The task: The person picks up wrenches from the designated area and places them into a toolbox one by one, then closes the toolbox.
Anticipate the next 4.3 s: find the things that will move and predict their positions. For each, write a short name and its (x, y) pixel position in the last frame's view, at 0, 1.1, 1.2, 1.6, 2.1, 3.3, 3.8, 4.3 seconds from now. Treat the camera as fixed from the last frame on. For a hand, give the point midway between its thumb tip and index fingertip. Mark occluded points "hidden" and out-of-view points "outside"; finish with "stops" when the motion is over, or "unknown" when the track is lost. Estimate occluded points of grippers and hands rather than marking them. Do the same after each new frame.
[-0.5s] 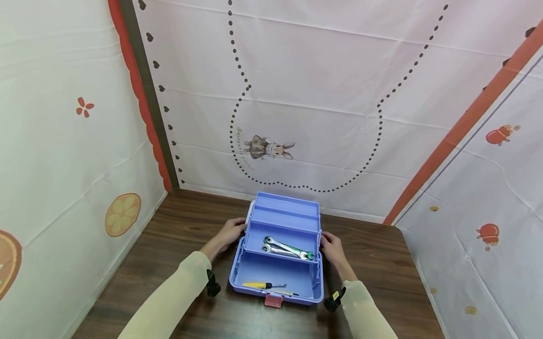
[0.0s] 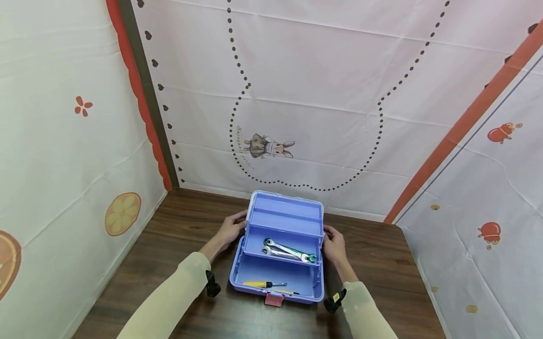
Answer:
blue toolbox with white lid and pink handle: (279, 250) (281, 252) (282, 254) (280, 259) (280, 264) (281, 247) stops
left hand: (244, 217) (241, 213) (241, 218) (239, 238) (238, 256) (242, 243) (244, 236) (244, 224)
right hand: (319, 230) (330, 235) (330, 238) (321, 255) (314, 271) (313, 257) (315, 254) (301, 264)

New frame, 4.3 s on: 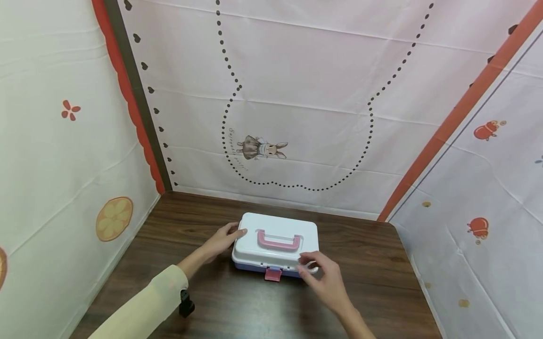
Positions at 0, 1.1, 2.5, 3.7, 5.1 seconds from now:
right hand: (296, 264) (274, 284) (274, 273) stops

